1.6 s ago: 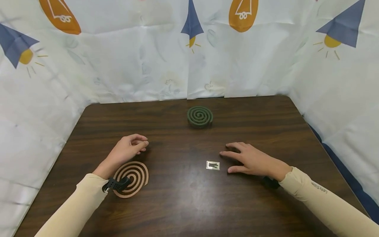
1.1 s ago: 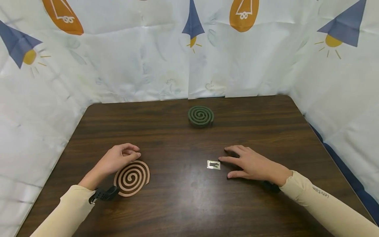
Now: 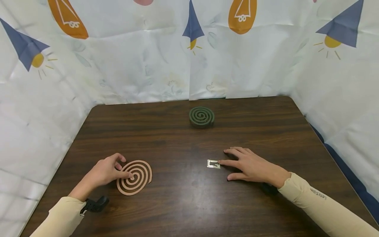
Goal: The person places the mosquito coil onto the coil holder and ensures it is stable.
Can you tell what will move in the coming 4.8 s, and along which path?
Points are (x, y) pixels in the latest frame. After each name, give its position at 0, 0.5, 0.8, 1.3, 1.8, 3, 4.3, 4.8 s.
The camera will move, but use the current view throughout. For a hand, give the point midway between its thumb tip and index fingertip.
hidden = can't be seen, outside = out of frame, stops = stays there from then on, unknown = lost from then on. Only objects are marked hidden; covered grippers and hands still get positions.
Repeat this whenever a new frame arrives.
tan spiral mosquito coil: (134, 178) (133, 178) (134, 177) (133, 171) (134, 166) (143, 159) (163, 150) (171, 148)
left hand: (120, 171) (119, 173) (119, 172) (120, 163) (121, 158) (133, 155) (153, 145) (162, 143)

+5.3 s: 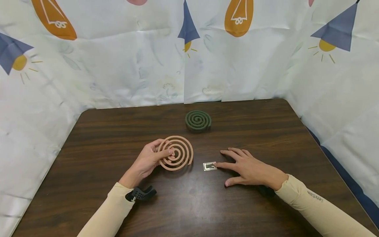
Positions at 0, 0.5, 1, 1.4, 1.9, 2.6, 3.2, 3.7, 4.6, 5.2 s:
tan spiral mosquito coil: (175, 153) (181, 154) (184, 155) (187, 158) (192, 160) (198, 161) (203, 161) (205, 161) (208, 161) (208, 161)
left hand: (165, 147) (172, 148) (175, 150) (178, 152) (182, 155) (189, 156) (194, 155) (197, 155) (200, 155) (200, 156)

